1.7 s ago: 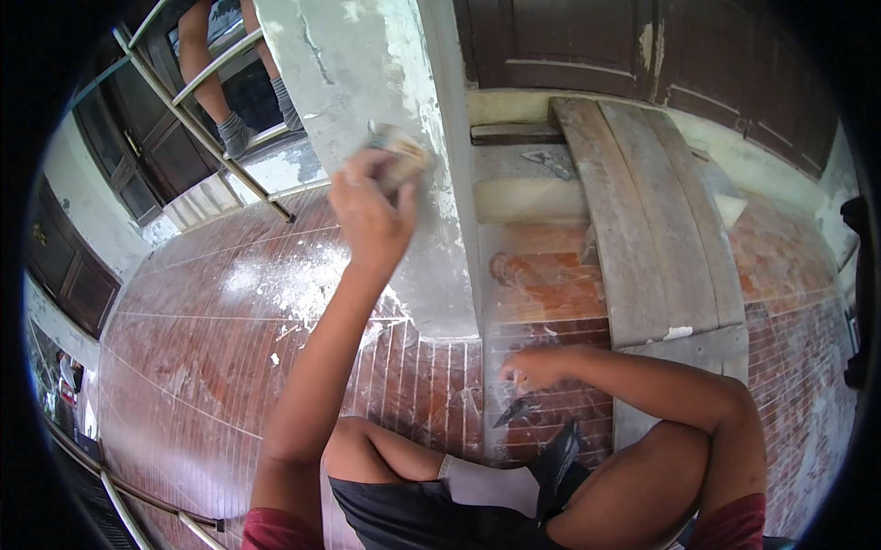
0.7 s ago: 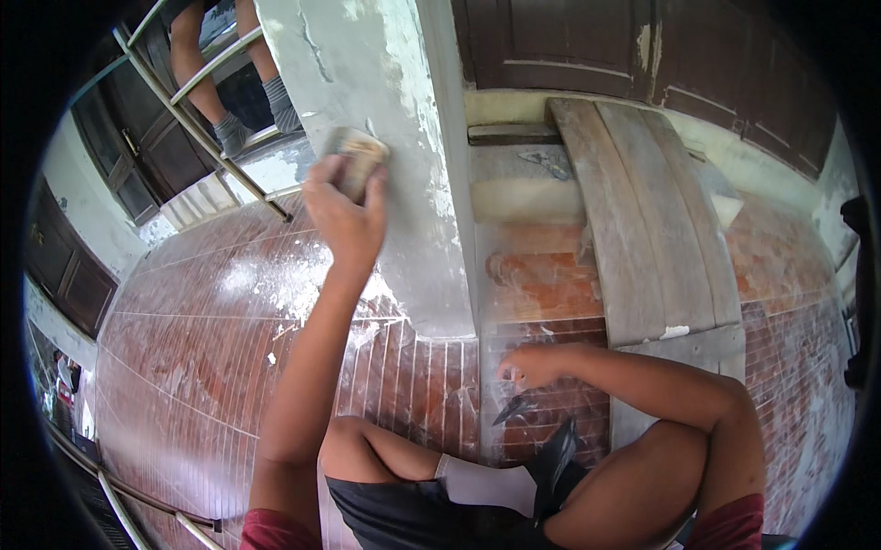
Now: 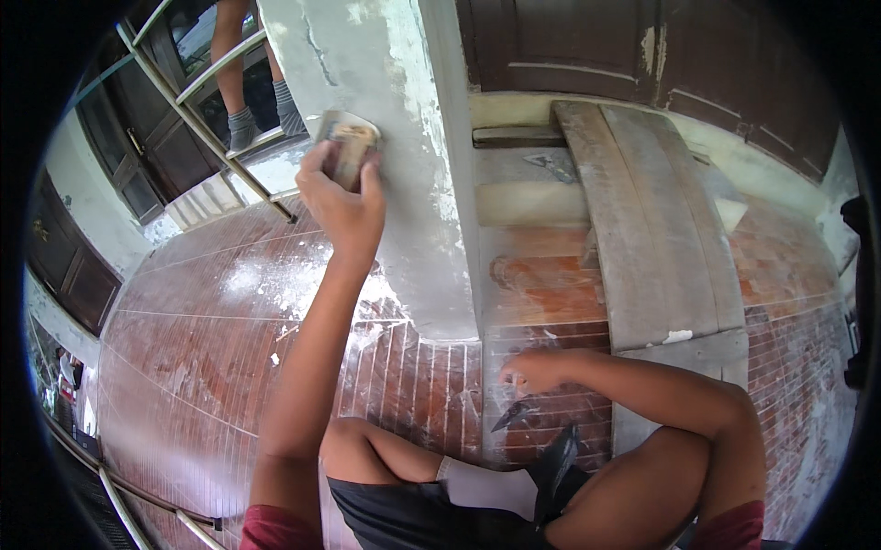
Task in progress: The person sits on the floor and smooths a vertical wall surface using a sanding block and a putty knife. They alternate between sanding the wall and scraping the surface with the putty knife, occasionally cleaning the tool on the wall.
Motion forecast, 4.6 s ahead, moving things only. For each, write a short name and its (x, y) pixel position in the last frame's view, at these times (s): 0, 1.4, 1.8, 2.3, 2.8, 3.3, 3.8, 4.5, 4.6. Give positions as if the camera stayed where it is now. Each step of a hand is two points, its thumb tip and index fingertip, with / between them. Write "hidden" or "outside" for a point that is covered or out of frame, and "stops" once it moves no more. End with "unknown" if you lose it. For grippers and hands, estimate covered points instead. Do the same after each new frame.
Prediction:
sanding block with reddish sandpaper: (348, 151) (451, 389) (437, 383) (445, 389) stops
wide putty knife with wooden handle: (515, 407) (503, 342) (513, 390) (463, 216) (452, 204) (465, 257) (479, 214) (475, 261) (482, 216)
left hand: (373, 164)/(330, 146) (433, 375)/(458, 371) (420, 375)/(440, 370) (432, 381)/(446, 378) stops
right hand: (522, 391)/(503, 382) (538, 318)/(533, 303) (533, 370)/(530, 382) (483, 264)/(499, 253) (464, 236)/(481, 253) (478, 273)/(502, 274) (492, 250)/(507, 269) (484, 271)/(505, 281) (494, 252)/(505, 266)

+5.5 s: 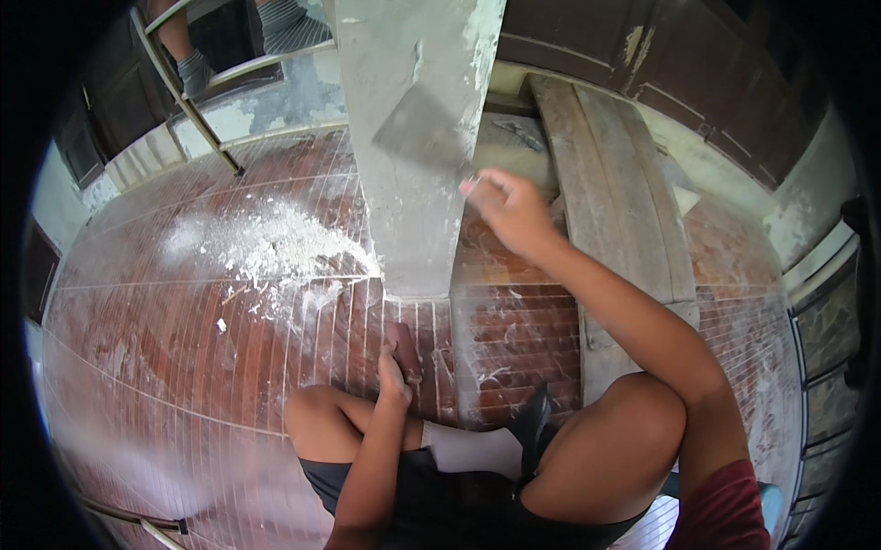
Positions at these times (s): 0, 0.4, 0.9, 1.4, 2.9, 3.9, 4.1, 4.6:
wide putty knife with wooden handle: (453, 164) (469, 171) (477, 162) (456, 223) (462, 182) (470, 178) (462, 224) (459, 171)
right hand: (461, 195)/(481, 210) (476, 208)/(486, 214) (482, 210)/(490, 214) (469, 227)/(482, 230) (484, 207)/(488, 206) (492, 204)/(501, 206) (476, 223)/(487, 217) (479, 204)/(490, 209)

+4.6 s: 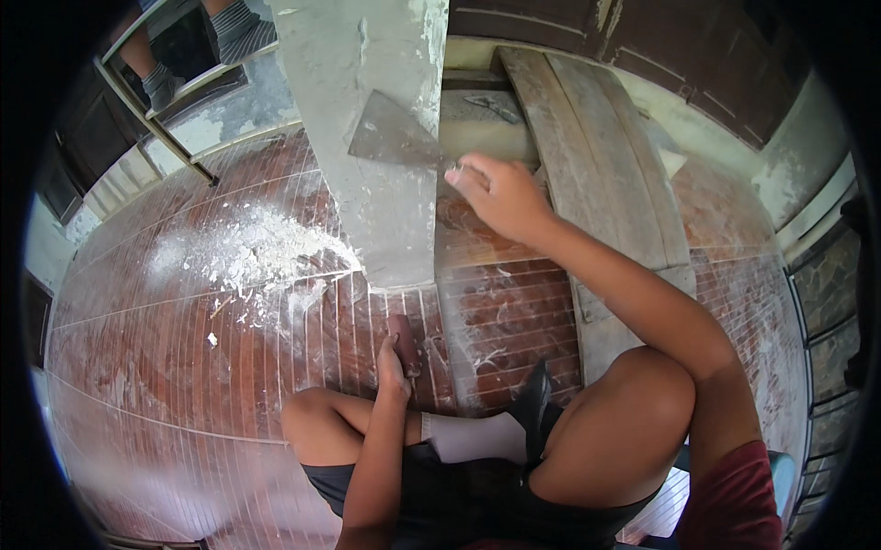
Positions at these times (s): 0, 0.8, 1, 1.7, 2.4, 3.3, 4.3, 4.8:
wide putty knife with wooden handle: (427, 153) (418, 201) (420, 176) (423, 182) (425, 199) (426, 159) (426, 159) (416, 185)
right hand: (451, 185)/(465, 188) (434, 199)/(449, 198) (441, 196)/(452, 196) (439, 198)/(453, 201) (440, 202)/(451, 201) (445, 190)/(453, 195) (444, 188)/(453, 192) (433, 196)/(444, 198)

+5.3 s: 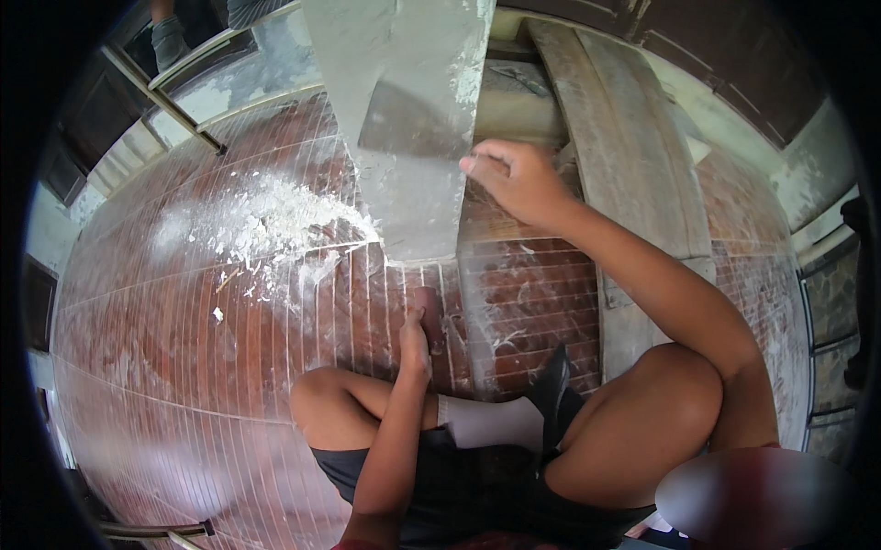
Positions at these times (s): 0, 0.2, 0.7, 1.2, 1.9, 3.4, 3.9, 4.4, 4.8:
wide putty knife with wooden handle: (443, 143) (439, 147) (448, 139) (451, 153) (466, 156) (461, 145) (475, 124) (480, 144) (493, 118)
right hand: (462, 167)/(468, 172) (459, 170)/(469, 174) (468, 161)/(475, 160) (472, 174)/(482, 172) (486, 160)/(493, 161) (481, 169)/(487, 171) (496, 160)/(503, 163) (501, 161)/(505, 158) (518, 147)/(522, 142)

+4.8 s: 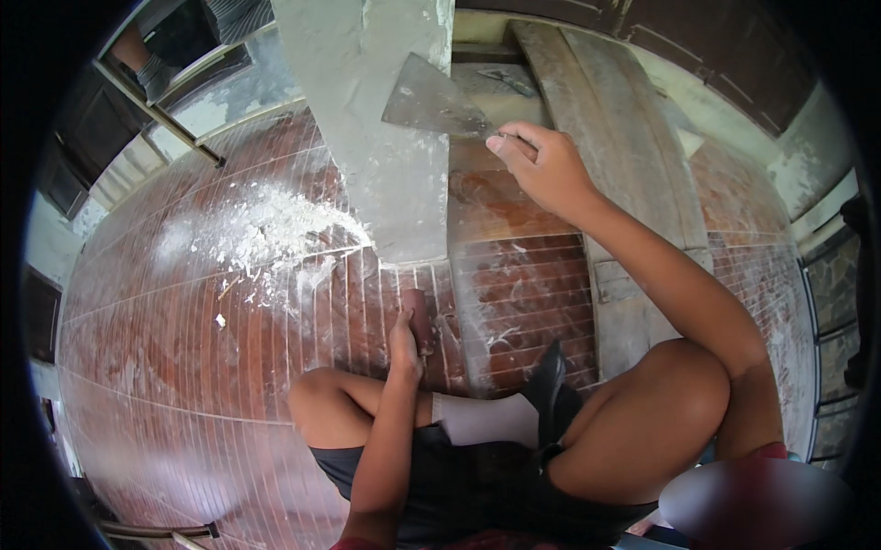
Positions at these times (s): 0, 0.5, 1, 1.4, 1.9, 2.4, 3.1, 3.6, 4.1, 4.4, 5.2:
wide putty knife with wooden handle: (468, 120) (466, 152) (478, 122) (469, 153) (474, 116) (474, 128) (491, 105) (485, 132) (475, 141) (485, 138) (482, 139)
right hand: (492, 145)/(499, 141) (489, 158)/(499, 156) (494, 143)/(506, 150) (490, 159)/(499, 156) (488, 151)/(496, 156) (495, 150)/(501, 155) (510, 136)/(515, 151) (500, 159)/(511, 172) (496, 156)/(505, 159) (503, 155)/(514, 163) (494, 151)/(510, 158)

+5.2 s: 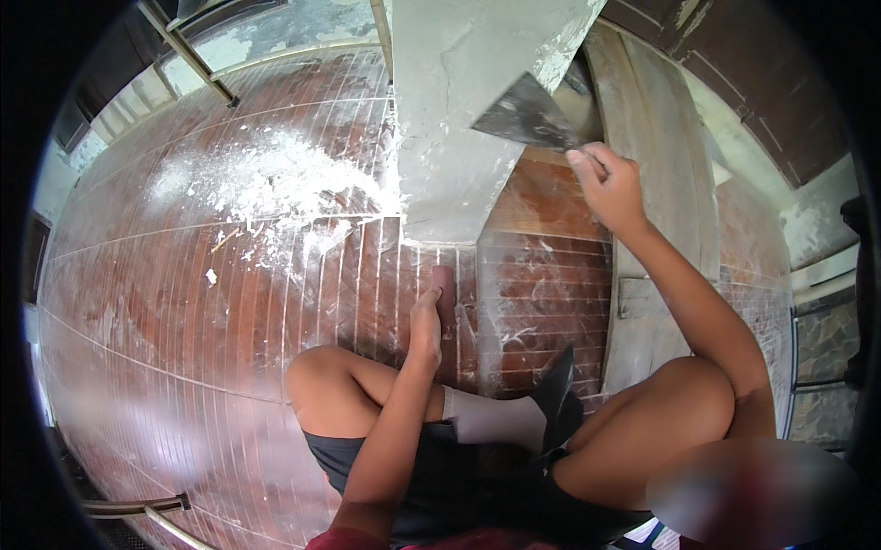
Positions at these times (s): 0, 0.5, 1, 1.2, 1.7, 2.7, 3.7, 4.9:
sanding block with reddish sandpaper: (443, 298) (446, 295) (451, 299) (457, 302) (456, 302) (441, 304) (420, 309) (414, 295)
wide putty knife with wooden handle: (556, 132) (547, 151) (549, 152) (521, 151) (536, 158) (630, 211) (486, 254) (473, 325)
left hand: (435, 291)/(446, 294) (437, 289)/(446, 291) (441, 291)/(451, 292) (450, 297)/(460, 298) (449, 297)/(460, 297) (433, 298)/(447, 298) (408, 295)/(425, 294) (402, 289)/(421, 289)
right hand: (568, 149)/(579, 159) (556, 168)/(577, 181) (558, 167)/(581, 176) (546, 165)/(568, 170) (551, 169)/(571, 171) (631, 217)/(648, 232) (494, 300)/(487, 264) (504, 352)/(485, 327)

